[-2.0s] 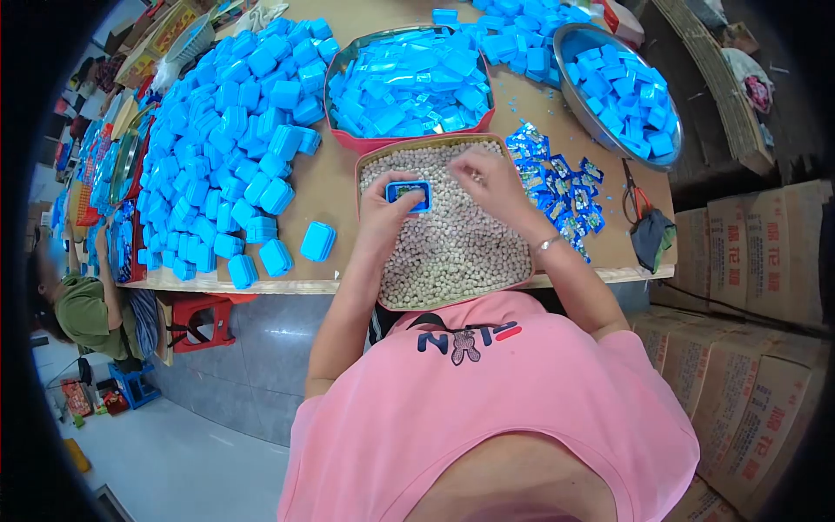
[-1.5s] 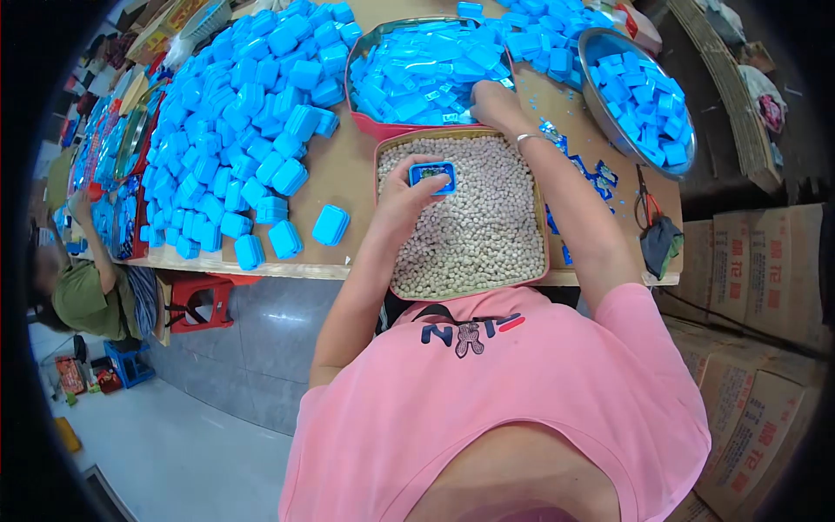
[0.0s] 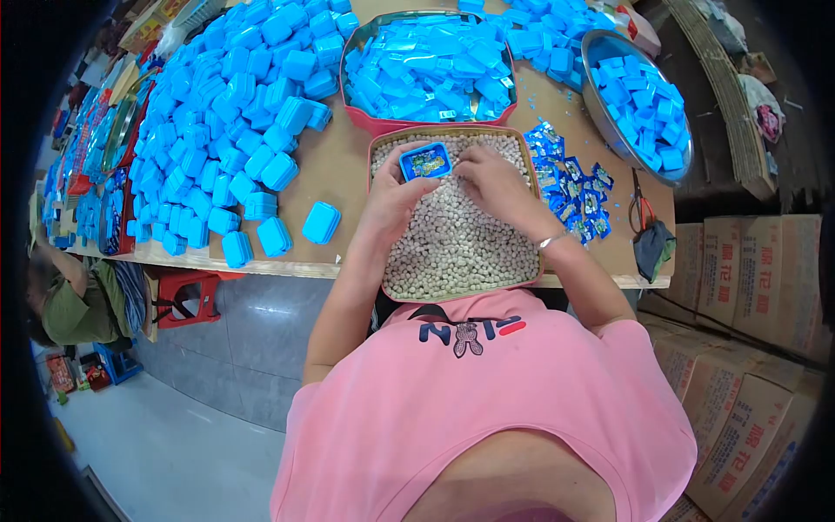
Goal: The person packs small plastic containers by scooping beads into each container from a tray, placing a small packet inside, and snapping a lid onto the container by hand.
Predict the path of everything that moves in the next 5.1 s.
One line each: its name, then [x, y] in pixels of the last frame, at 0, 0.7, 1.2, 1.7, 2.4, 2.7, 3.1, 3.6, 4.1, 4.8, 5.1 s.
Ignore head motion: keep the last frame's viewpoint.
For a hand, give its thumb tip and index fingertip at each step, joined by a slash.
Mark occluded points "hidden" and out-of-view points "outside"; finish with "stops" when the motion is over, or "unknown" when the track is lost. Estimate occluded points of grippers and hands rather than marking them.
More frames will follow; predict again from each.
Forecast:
blue plastic container: [425, 163] [434, 169] [431, 167] [441, 172] [442, 181] [445, 181] [447, 176] [449, 164] [445, 173] stops
small printed blue packet: [427, 163] [435, 169] [431, 167] [441, 172] hidden hidden hidden hidden hidden hidden hidden
blue lid with tabs: hidden hidden [470, 161] [470, 184] [453, 181] [445, 180] [447, 184] [451, 173] [450, 178] stops
left hand: [434, 184]/[426, 145] [439, 191]/[432, 151] [441, 188]/[431, 148] [446, 199]/[442, 155] [452, 204]/[449, 165] [453, 201]/[450, 165] [444, 189]/[445, 160] [445, 185]/[438, 143] [459, 189]/[450, 155] [451, 197]/[438, 157] [450, 186]/[436, 151]
right hand: [468, 174]/[463, 171] [458, 104]/[457, 98] [485, 161]/[479, 146] [484, 191]/[473, 172] unknown

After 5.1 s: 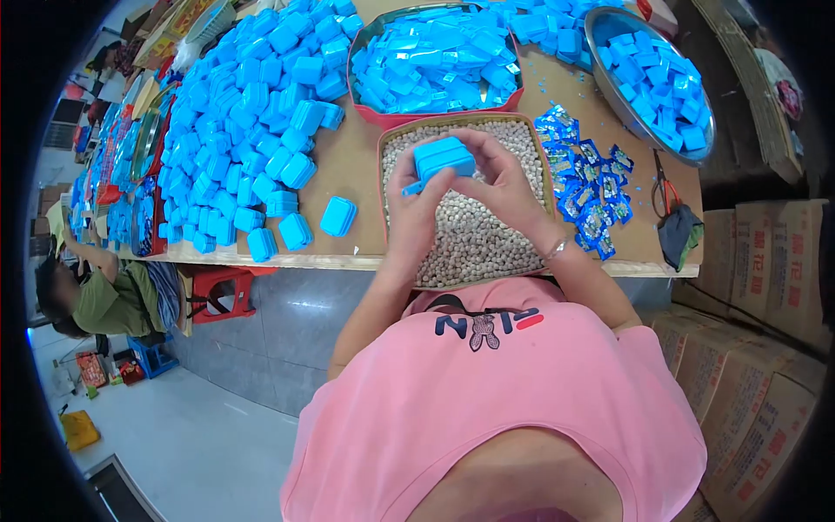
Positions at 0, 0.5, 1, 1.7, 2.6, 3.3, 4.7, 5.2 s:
blue plastic container: [444, 159] [425, 186] [431, 192] hidden hidden hidden hidden hidden
blue lid with tabs: [446, 170] [428, 194] [433, 197] hidden hidden hidden hidden hidden
blue plastic container: hidden hidden hidden hidden hidden [576, 96] [449, 206] [451, 209]
left hand: [448, 174]/[434, 141] [446, 198]/[435, 163] [448, 197]/[437, 164] [289, 48]/[261, 48] [434, 142]/[416, 108] [457, 147]/[451, 119] [424, 190]/[446, 188] [431, 193]/[451, 190]
right hand: [454, 178]/[452, 138] [452, 181]/[446, 177] [449, 189]/[446, 178] [507, 180]/[507, 177] [622, 93]/[623, 81] [594, 96]/[579, 81] [508, 229]/[496, 221] [498, 229]/[488, 219]

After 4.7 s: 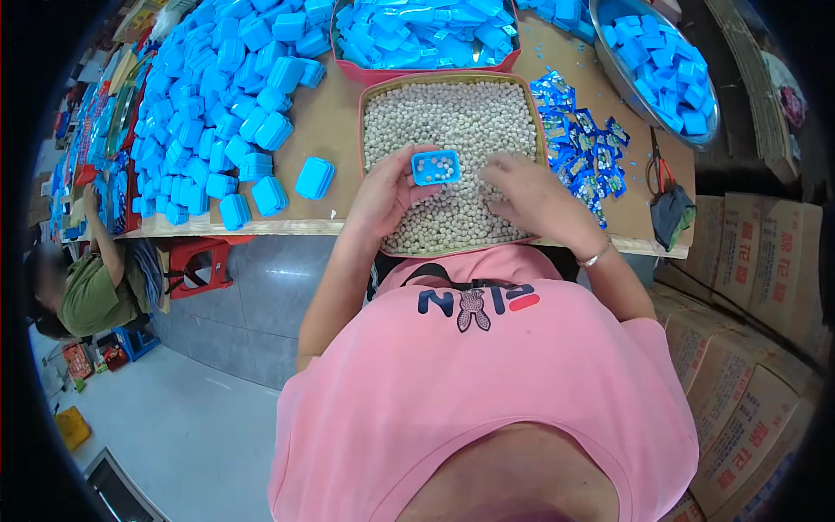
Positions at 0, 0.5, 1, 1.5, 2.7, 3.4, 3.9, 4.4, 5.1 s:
blue plastic inner tray: hidden hidden hidden hidden hidden hidden hidden [489, 144] [454, 166]
left hand: [408, 149]/[433, 148] [416, 152]/[438, 150] [419, 157]/[434, 147] [426, 163]/[439, 154] [431, 174]/[431, 157] [438, 177]/[439, 155] [442, 194]/[444, 154] [440, 191]/[439, 151] [442, 201]/[443, 160]
right hand: [498, 194]/[486, 185] [487, 193]/[477, 182] [502, 207]/[490, 196] [464, 177]/[450, 166] [524, 65]/[524, 67] [549, 27]/[560, 6] [545, 76]/[560, 59] [495, 154]/[496, 137] [473, 183]/[452, 161]

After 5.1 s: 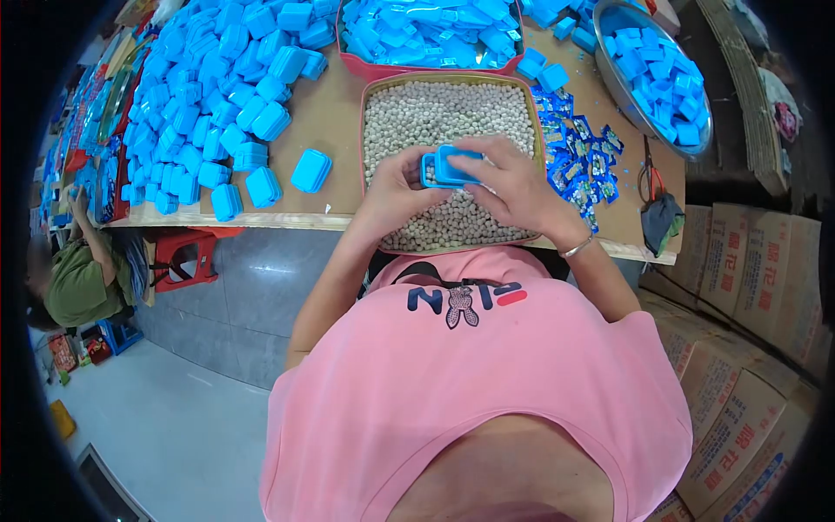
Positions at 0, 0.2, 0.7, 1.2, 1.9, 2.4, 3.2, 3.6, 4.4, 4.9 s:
blue plastic container: [437, 172] [440, 176] [442, 176] [434, 173] [439, 176] [436, 172] [438, 170] [441, 165] [426, 152] [418, 148]
blue plastic inner tray: [457, 164] [452, 171] [449, 168] [435, 167] [440, 173] [437, 170] [438, 167] [441, 162] [426, 151] [418, 147]
small printed blue packet: [612, 138] [612, 138] [612, 138] [612, 138] [614, 136] [592, 113] [593, 111] [485, 147] [430, 146] [416, 144]
left hand: [442, 199]/[444, 158] [442, 197]/[445, 159] [445, 196]/[446, 158] [430, 179]/[443, 150] [430, 179]/[444, 153] [426, 176]/[438, 151] [427, 174]/[438, 149] [435, 173]/[437, 148] [426, 156]/[425, 129] [423, 163]/[420, 134]
right hand: [474, 182]/[455, 159] [471, 188]/[448, 172] [460, 187]/[441, 171] [461, 175]/[453, 151] [617, 141]/[620, 141] [588, 129]/[591, 124] [594, 124]/[595, 115] [508, 152]/[496, 126] [494, 46]/[494, 41] [485, 73]/[482, 61]

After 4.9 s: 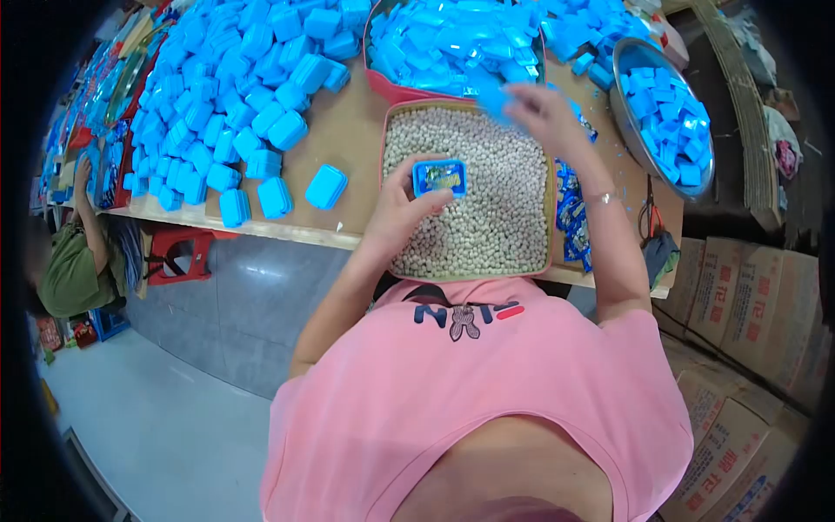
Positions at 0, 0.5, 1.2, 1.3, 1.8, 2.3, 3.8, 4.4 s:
blue plastic container: [440, 179] [452, 182] [450, 177] [449, 177] [454, 186] [459, 195] [454, 198] [459, 187]
blue plastic inner tray: [440, 177] [452, 180] [450, 176] [448, 175] [454, 186] hidden hidden hidden
small printed blue packet: [441, 176] [455, 187] [442, 181] [443, 183] [452, 195] hidden hidden hidden
blue lid with tabs: [494, 104] [482, 157] [486, 163] [489, 156] [487, 167] [475, 193] [450, 200] [461, 200]
left hand: [444, 194]/[442, 164] [456, 209]/[451, 164] [449, 204]/[441, 161] [449, 206]/[442, 161] [456, 214]/[455, 170] [459, 217]/[459, 175] [455, 204]/[459, 173] [448, 199]/[457, 171]
right hand: [510, 110]/[508, 97] [493, 171]/[496, 160] [491, 173]/[487, 159] [496, 164]/[494, 144] [501, 177]/[493, 157] [492, 202]/[480, 171] [472, 212]/[458, 190] [474, 198]/[469, 172]

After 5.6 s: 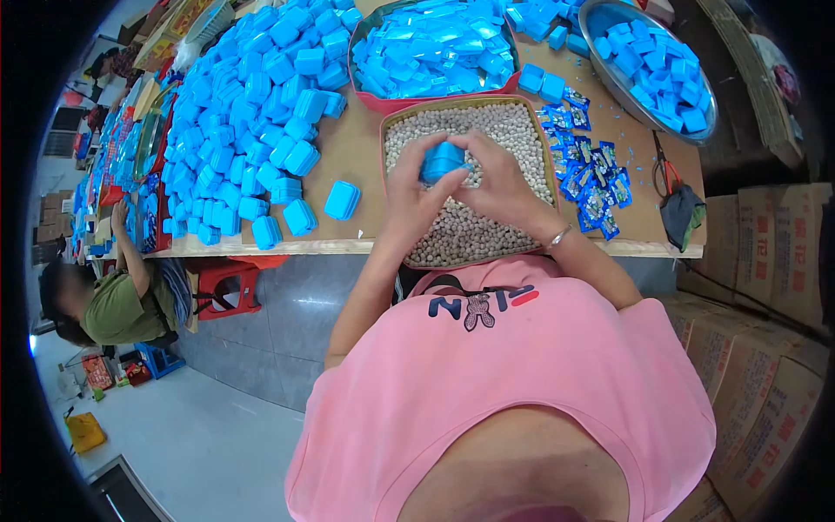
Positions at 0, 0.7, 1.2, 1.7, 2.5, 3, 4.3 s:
blue plastic container: [442, 162] [443, 165] [426, 181] [435, 206] [443, 199] [440, 171] [443, 174]
blue lid with tabs: [445, 170] [447, 171] [425, 190] [436, 215] [442, 210] [438, 176] [443, 178]
left hand: [458, 178]/[444, 138] [462, 172]/[451, 147] [453, 188]/[432, 154] [460, 196]/[441, 174] [479, 220]/[441, 153] [467, 175]/[427, 111] [459, 180]/[447, 146]
right hand: [456, 183]/[451, 145] [456, 182]/[455, 150] [466, 189]/[456, 179] [463, 198]/[459, 193] [478, 202]/[467, 169] [464, 187]/[452, 159] [465, 171]/[462, 148]

